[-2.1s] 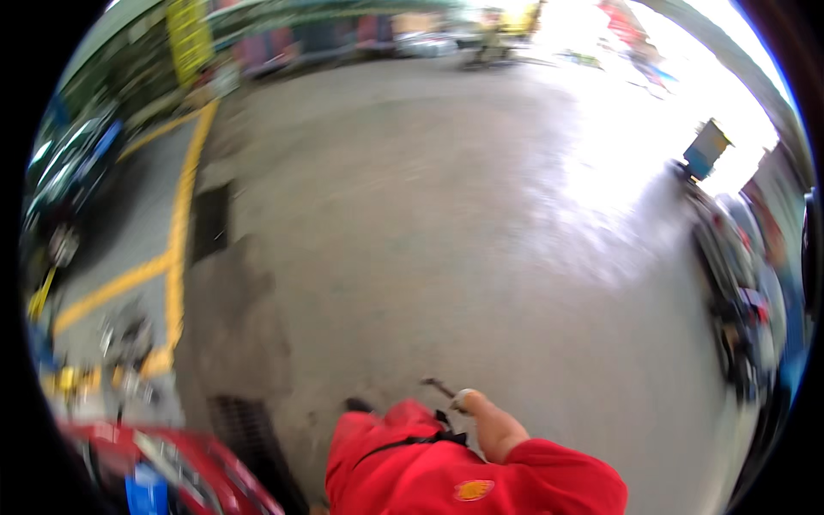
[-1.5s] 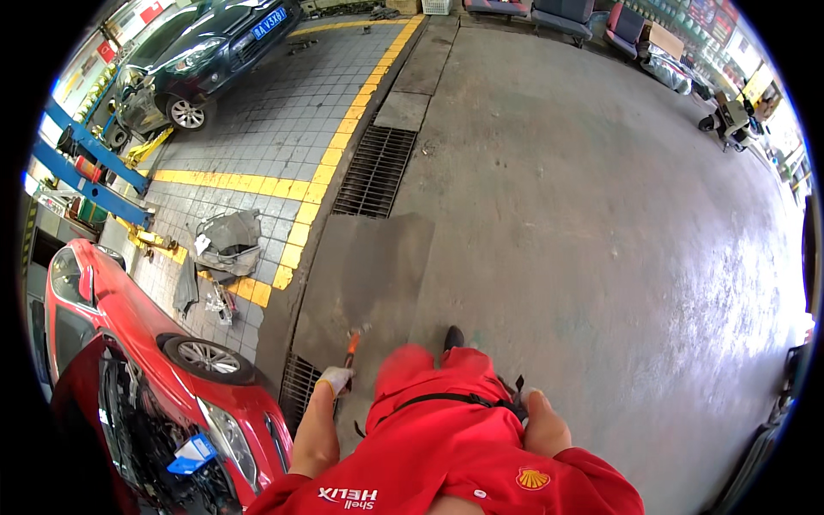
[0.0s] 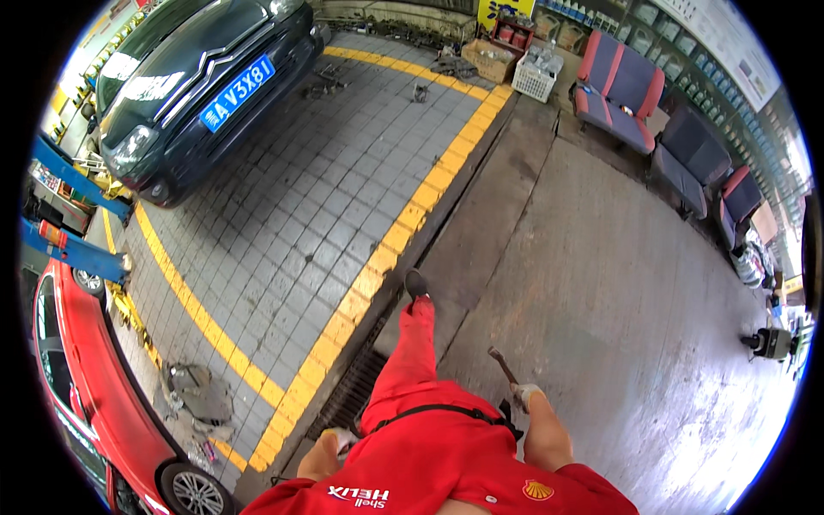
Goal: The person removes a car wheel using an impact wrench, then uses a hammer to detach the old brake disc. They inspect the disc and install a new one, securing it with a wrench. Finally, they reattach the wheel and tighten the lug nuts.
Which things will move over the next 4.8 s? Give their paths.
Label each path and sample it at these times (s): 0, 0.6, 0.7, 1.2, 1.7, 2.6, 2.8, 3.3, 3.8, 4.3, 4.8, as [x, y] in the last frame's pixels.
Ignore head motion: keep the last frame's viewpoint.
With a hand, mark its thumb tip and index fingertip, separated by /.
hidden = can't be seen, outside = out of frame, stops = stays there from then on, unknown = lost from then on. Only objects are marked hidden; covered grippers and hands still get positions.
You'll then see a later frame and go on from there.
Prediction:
orange-handled ball-peen hammer: hidden [353, 148] [353, 115] [347, 124] [344, 74] [334, 40] [320, 44] [302, 51] [295, 46] [286, 59] [279, 63]
wooden-handled sledgehammer: [507, 371] [494, 221] [488, 199] [454, 63] [404, 17] [355, 27] [347, 31] [329, 41] [309, 55] [297, 50] [294, 49]
left hand: [358, 441]/[353, 441] [353, 166]/[348, 172] [355, 132]/[351, 138] [350, 129]/[344, 127] [349, 76]/[346, 77] [342, 37]/[345, 37] [328, 42]/[332, 42] [312, 49]/[315, 51] [302, 46]/[304, 49] [296, 57]/[295, 65] [287, 65]/[287, 70]
right hand: [508, 386]/[511, 398] [497, 227]/[501, 237] [492, 203]/[496, 212] [463, 68]/[467, 76] [403, 20]/[409, 24] [357, 25]/[362, 27] [349, 30]/[354, 31] [333, 39]/[338, 42] [316, 55]/[317, 58] [302, 51]/[304, 55] [297, 50]/[298, 55]

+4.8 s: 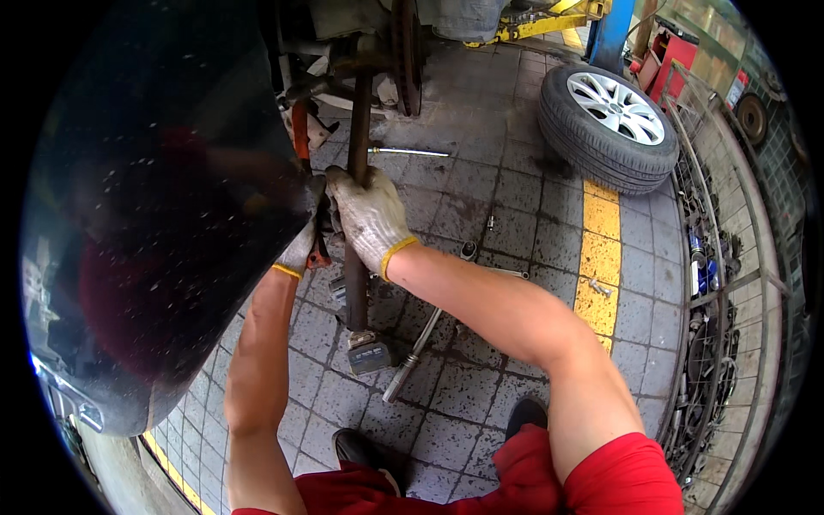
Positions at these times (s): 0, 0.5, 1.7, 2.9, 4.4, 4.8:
orange-handled ball-peen hammer: [303, 144] [297, 142] [290, 145] [324, 171] [314, 177] [325, 183]
wooden-handled sledgehammer: [359, 148] [363, 151] [371, 148] [375, 218] [341, 267] [351, 271]
left hand: [309, 178]/[308, 191] [312, 169]/[311, 181] [306, 173]/[300, 190] [354, 193]/[362, 187] [341, 251]/[340, 214] [349, 251]/[347, 214]
right hand: [329, 174]/[338, 194] [341, 185]/[353, 198] [352, 182]/[366, 192] [368, 259]/[379, 256] [394, 90]/[424, 75] outside

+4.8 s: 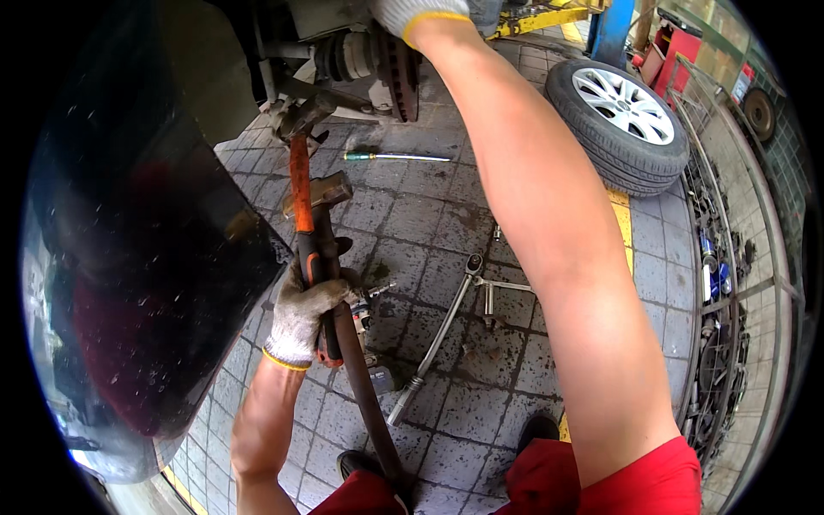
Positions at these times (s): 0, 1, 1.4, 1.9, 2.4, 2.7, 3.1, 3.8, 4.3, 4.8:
orange-handled ball-peen hammer: [304, 212] [296, 178] [301, 142] [288, 298] [286, 157] [275, 286] [253, 166] [280, 234] [313, 349] [297, 193]
wooden-handled sledgehammer: [341, 309] [345, 276] [355, 216] [356, 181] [362, 185] [356, 185] [362, 202] [331, 328] [333, 360] [336, 311]
left hand: [336, 289]/[332, 244] [342, 248]/[335, 209] [327, 203]/[319, 182] [268, 211]/[266, 211] [294, 199]/[289, 204] [267, 196]/[264, 201] [271, 209]/[270, 210] [317, 279]/[314, 259] [317, 300]/[316, 274] [337, 288]/[331, 251]
right hand: outside [377, 245]/[388, 257] [342, 289]/[361, 295] [330, 245]/[347, 258] [337, 249]/[351, 264] [335, 248]/[346, 262] [343, 260]/[355, 269] [346, 204]/[388, 212] [385, 16]/[408, 9] [391, 117]/[426, 102]

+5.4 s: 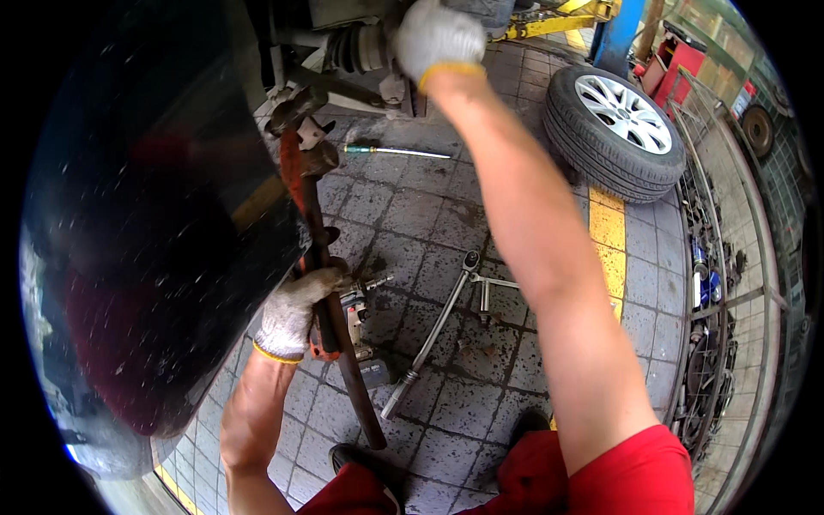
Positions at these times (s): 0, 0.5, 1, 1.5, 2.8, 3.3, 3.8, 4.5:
orange-handled ball-peen hammer: [295, 183] [296, 152] [311, 252] [277, 278] [313, 239] [311, 136] [304, 294] [316, 143]
wooden-handled sledgehammer: [330, 290] [344, 249] [378, 175] [374, 154] [364, 177] [351, 286] [331, 303] [353, 278]
rusty brake disc: [415, 71] [422, 46] [422, 46] [422, 46] [422, 46] [422, 46] [407, 21] [418, 55]
left hand: [336, 275]/[334, 237] [341, 220]/[332, 184] [309, 188]/[307, 173] [278, 184]/[279, 180] [313, 185]/[317, 179] [340, 222]/[350, 218] [330, 227]/[317, 195] [342, 217]/[352, 213]
right hand: [416, 20]/[436, 11] [371, 242]/[378, 262] [362, 223]/[366, 237] [344, 208]/[349, 218] [347, 244]/[355, 253] [416, 48]/[448, 70] [402, 44]/[438, 24] outside

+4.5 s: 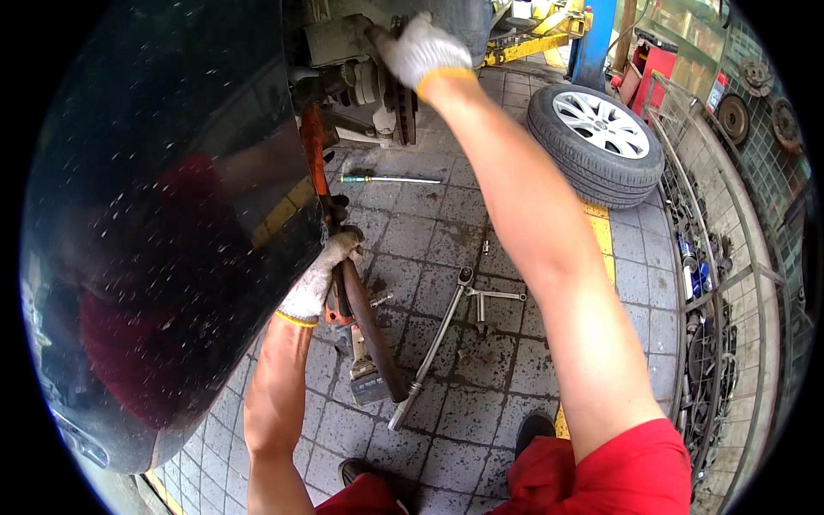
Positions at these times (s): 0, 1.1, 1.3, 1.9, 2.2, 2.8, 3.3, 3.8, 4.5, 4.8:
orange-handled ball-peen hammer: [319, 174] [364, 279] [367, 272] [287, 285] [296, 168] [298, 187] [272, 175] [297, 175] [285, 180] [314, 184]
wooden-handled sledgehammer: [357, 294] [403, 256] [418, 225] [367, 189] [371, 185] [369, 186] [364, 185] [369, 188] [361, 191] [387, 182]
left hand: [345, 238]/[353, 235] [376, 225]/[391, 214] [373, 229]/[383, 219] [282, 205]/[289, 209] [306, 202]/[306, 210] [302, 203]/[299, 212] [297, 193]/[294, 204] [309, 214]/[302, 228] [297, 202]/[291, 212] [329, 220]/[322, 227]
right hand: [380, 41]/[428, 38] [369, 287]/[385, 295] [390, 265]/[398, 278] [365, 252]/[367, 258] [361, 246]/[366, 255] [363, 249]/[367, 254] [361, 249]/[368, 251] [362, 253]/[367, 259] [364, 255]/[370, 259] [390, 249]/[395, 249]

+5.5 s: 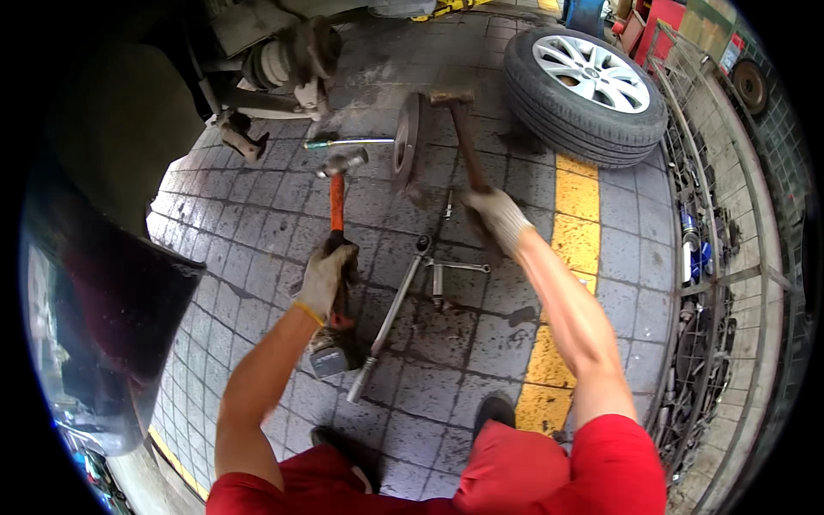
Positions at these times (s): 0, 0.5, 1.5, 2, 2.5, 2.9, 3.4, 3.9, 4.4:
orange-handled ball-peen hammer: [337, 212] [359, 250] [482, 311] [510, 331] [504, 330] stops
wooden-handled sledgehammer: [467, 152] [447, 184] [597, 265] [598, 257] stops
rusty brake disc: [409, 139] [409, 139] [409, 139] [409, 139] [409, 139] [409, 139] [409, 139] [418, 178] [429, 171]
chrome socket with long bit: hidden hidden [571, 393] [574, 389] [513, 248] [482, 257] stops
silver lug bolt: [569, 277] [569, 277] [569, 277] [569, 277] [569, 277] [563, 273] [553, 268] [445, 263] [445, 263]
left hand: [350, 251]/[350, 251] [366, 276]/[376, 277] [468, 347]/[462, 342] [495, 362]/[486, 355] [458, 349]/[445, 340] [421, 306]/[411, 293] [422, 266]/[421, 256] [411, 294]/[413, 278] [465, 369]/[462, 348]
right hand: [470, 206]/[471, 212] [445, 205]/[451, 214] [609, 301]/[621, 303] [562, 395]/[579, 387] [507, 264]/[514, 250] [528, 253]/[537, 234] [562, 281]/[571, 271] [462, 189]/[463, 161] [430, 224]/[430, 173]

